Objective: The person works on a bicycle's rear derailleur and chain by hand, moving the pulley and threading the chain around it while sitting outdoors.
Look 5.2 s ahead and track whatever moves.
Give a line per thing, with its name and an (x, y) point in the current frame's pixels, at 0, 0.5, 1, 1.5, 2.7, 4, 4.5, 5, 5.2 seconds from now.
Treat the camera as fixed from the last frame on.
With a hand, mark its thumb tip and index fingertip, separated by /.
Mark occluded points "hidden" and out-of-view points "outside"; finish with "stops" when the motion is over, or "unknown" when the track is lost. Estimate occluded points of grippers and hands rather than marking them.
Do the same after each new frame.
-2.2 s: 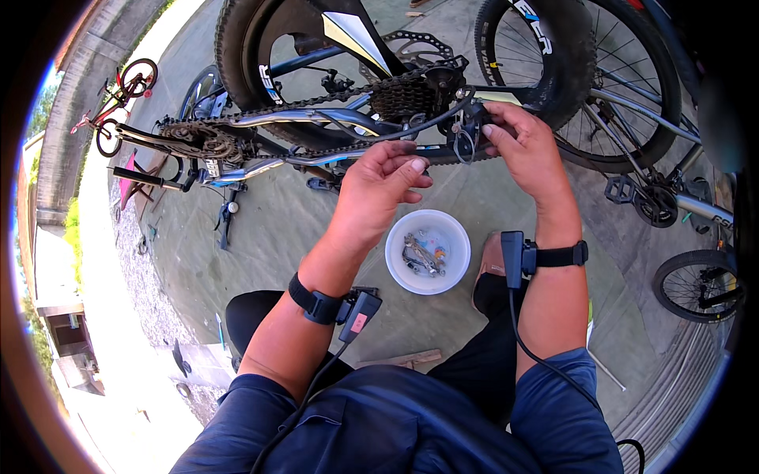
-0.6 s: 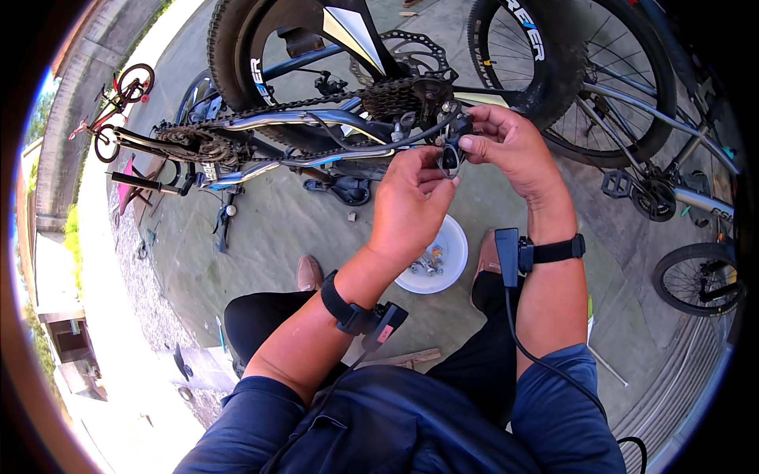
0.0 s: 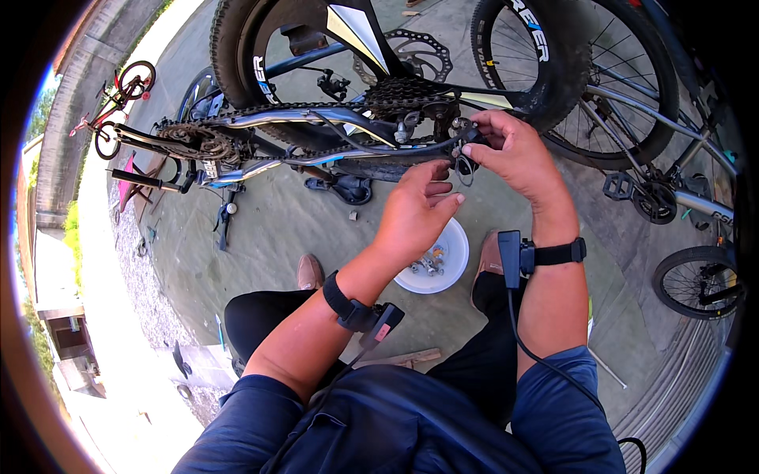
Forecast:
black rear derailleur: (464, 140) (460, 144) (457, 137) (469, 144) (461, 155) (460, 156) (466, 144) (459, 140) (458, 138)
black shift cable housing: (389, 153) (379, 163) (370, 170) (386, 141) (391, 137) stops
left hand: (457, 197)/(443, 165) (382, 173)/(373, 154) (347, 140)/(324, 118) (341, 129)/(335, 114) (435, 188)/(431, 176) (457, 186)/(459, 183) (458, 163)/(463, 153) (447, 153)/(451, 141) (443, 156)/(446, 144)
right hand: (467, 150)/(468, 126) (464, 158)/(461, 129) (462, 151)/(458, 121) (478, 156)/(473, 128) (474, 166)/(470, 147) (468, 167)/(468, 149) (468, 150)/(469, 121) (462, 143)/(465, 112) (461, 145)/(462, 115)

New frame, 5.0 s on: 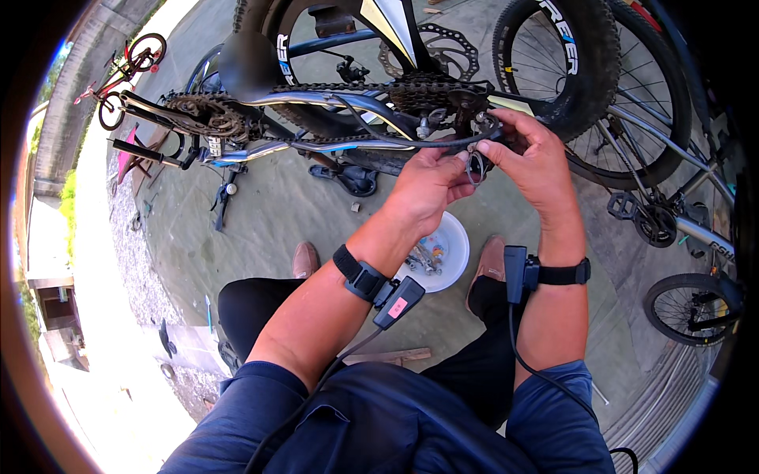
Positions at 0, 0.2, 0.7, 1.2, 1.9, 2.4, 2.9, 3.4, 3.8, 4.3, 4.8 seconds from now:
black rear derailleur: (479, 142) (477, 140) (473, 141) (472, 146) (477, 156) stops
left hand: (465, 154)/(468, 142) (460, 156)/(463, 145) (457, 157)/(461, 148) (453, 160)/(456, 150) (455, 159)/(478, 168) (452, 163)/(478, 173) (454, 172)/(481, 183) (457, 177)/(485, 189) (457, 178)/(485, 190) (460, 177)/(487, 188) (465, 175)/(488, 189)
right hand: (483, 146)/(488, 115) (481, 147)/(485, 118) (492, 147)/(489, 117) (490, 147)/(485, 120) (487, 150)/(484, 133) (486, 147)/(482, 137) (483, 143)/(479, 133) (481, 147)/(478, 140) (481, 148)/(478, 141) (485, 159)/(485, 159) (480, 161)/(484, 160)

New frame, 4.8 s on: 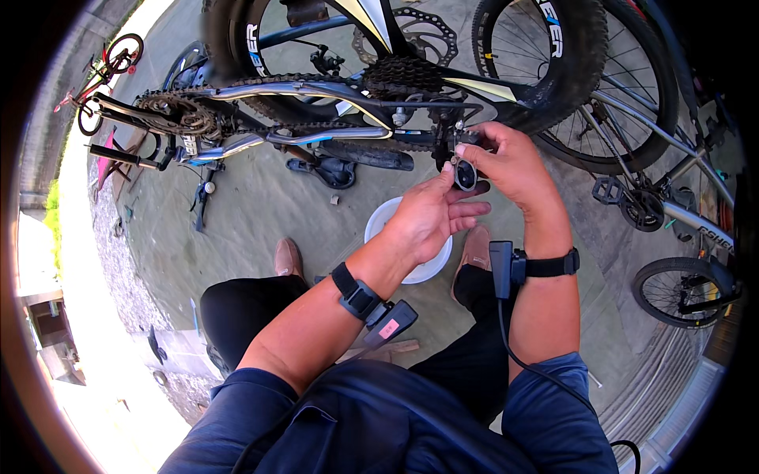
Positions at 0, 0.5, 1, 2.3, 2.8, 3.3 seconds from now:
black rear derailleur: (458, 148) (469, 147) (475, 145) (469, 146) (465, 144) (455, 153)
left hand: (446, 163)/(471, 177) (359, 206)/(376, 211) (321, 221)/(340, 215) (329, 217)/(345, 210) (380, 187)/(392, 188) (410, 190)/(414, 184)
right hand: (462, 148)/(466, 146) (473, 146)/(472, 136) (479, 140)/(480, 131) (475, 141)/(474, 134) (474, 136)/(471, 131) (461, 144)/(462, 141)

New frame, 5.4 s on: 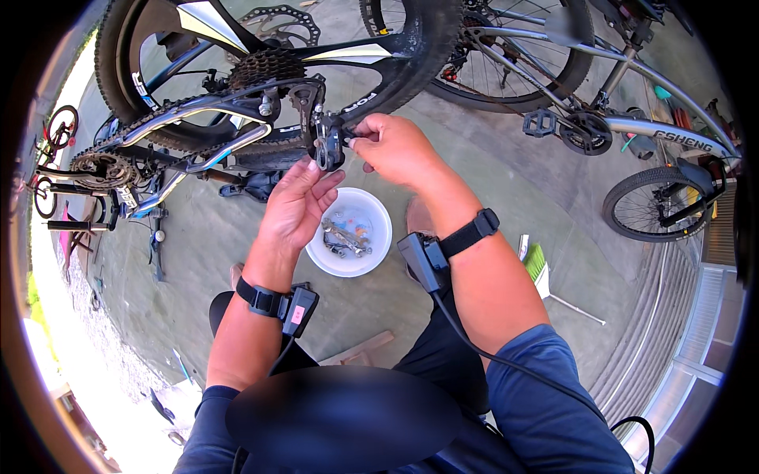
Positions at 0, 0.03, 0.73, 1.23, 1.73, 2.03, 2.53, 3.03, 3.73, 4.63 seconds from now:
black rear derailleur: (326, 137) (328, 138) (336, 140) (340, 135) (353, 124) (361, 111) (350, 115) (345, 114) (345, 116) (341, 126)
left hand: (311, 163)/(320, 159) (313, 163)/(321, 159) (324, 166)/(332, 159) (328, 162)/(337, 156) (344, 154)/(356, 144) (318, 160)/(321, 151) (281, 165)/(290, 159) (276, 172)/(286, 163) (280, 173)/(288, 166) (312, 128)/(301, 115)
right hand: (354, 144)/(358, 140) (354, 144)/(358, 139) (359, 140)/(359, 137) (357, 154)/(360, 137) (356, 150)/(368, 123) (370, 135)/(377, 99) (361, 141)/(371, 108) (359, 140)/(370, 107) (362, 141)/(368, 109) (351, 152)/(358, 123)

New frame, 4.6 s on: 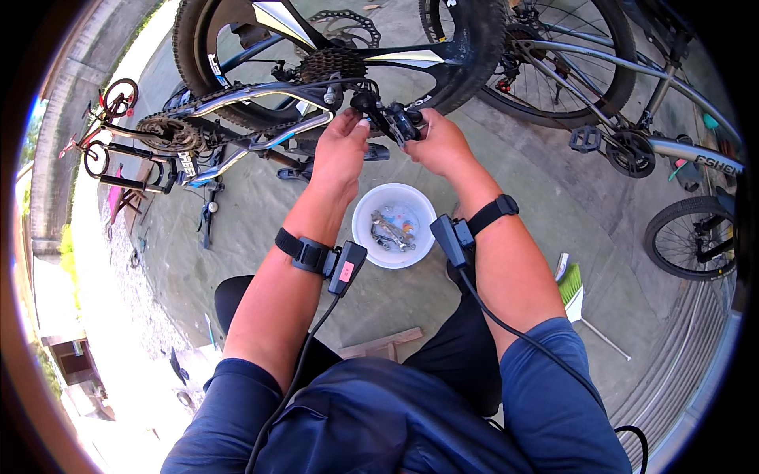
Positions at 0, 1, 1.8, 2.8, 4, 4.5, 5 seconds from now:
left hand: (369, 120)/(360, 108) (369, 113)/(368, 105) (380, 101)/(382, 99) (366, 107)/(371, 112) (363, 130)/(367, 133) (358, 129)/(361, 131) (365, 135)/(364, 137)
right hand: (404, 147)/(413, 122) (397, 126)/(404, 115) (391, 123)/(399, 119) (416, 106)/(415, 103) (403, 124)/(409, 113) (395, 120)/(400, 109) (389, 113)/(393, 101)

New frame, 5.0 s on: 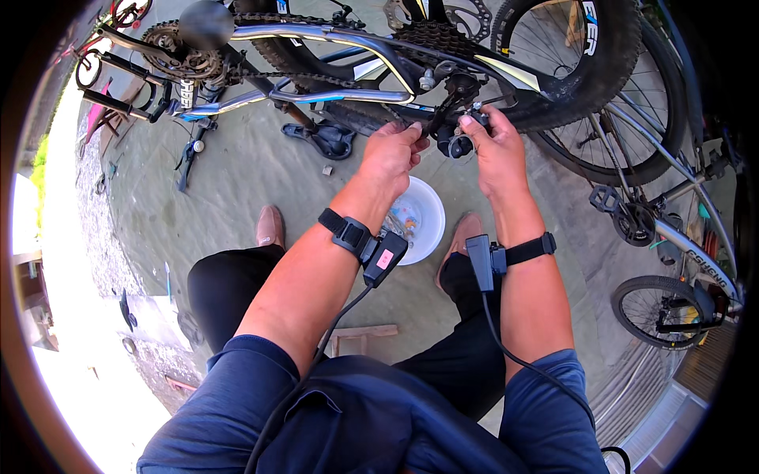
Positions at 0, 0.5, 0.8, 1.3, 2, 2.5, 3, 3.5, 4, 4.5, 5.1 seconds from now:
black rear derailleur: (455, 126) (450, 123) (451, 124) (455, 130) (441, 132) (438, 143) (429, 148) (427, 158) (418, 159) (409, 147) (426, 141)
bicycle chain: (338, 81) (338, 81) (338, 81) (338, 81) (338, 81) (338, 81) (406, 120) (420, 124) (420, 122) (421, 114) (433, 111)
black shift cable housing: (445, 56) (445, 56) (445, 56) (445, 56) (445, 56) (445, 56) (445, 56) (407, 105) (392, 103) stops
left hand: (420, 125)/(418, 127) (418, 124)/(416, 128) (423, 123)/(413, 126) (437, 135)/(437, 138) (431, 140)/(421, 127) (417, 134)/(437, 140) (422, 137)/(425, 141) (439, 159)/(426, 153) (432, 173)/(417, 157) (422, 159)/(405, 144) (437, 155)/(419, 131)
right hand: (465, 117)/(468, 104) (459, 116)/(460, 107) (458, 121)/(462, 115) (457, 126)/(463, 119) (481, 110)/(472, 101) (461, 112)/(458, 107) (467, 130)/(464, 124) (476, 130)/(473, 122) (474, 133)/(474, 131) (471, 138)/(470, 131) (491, 128)/(489, 117)

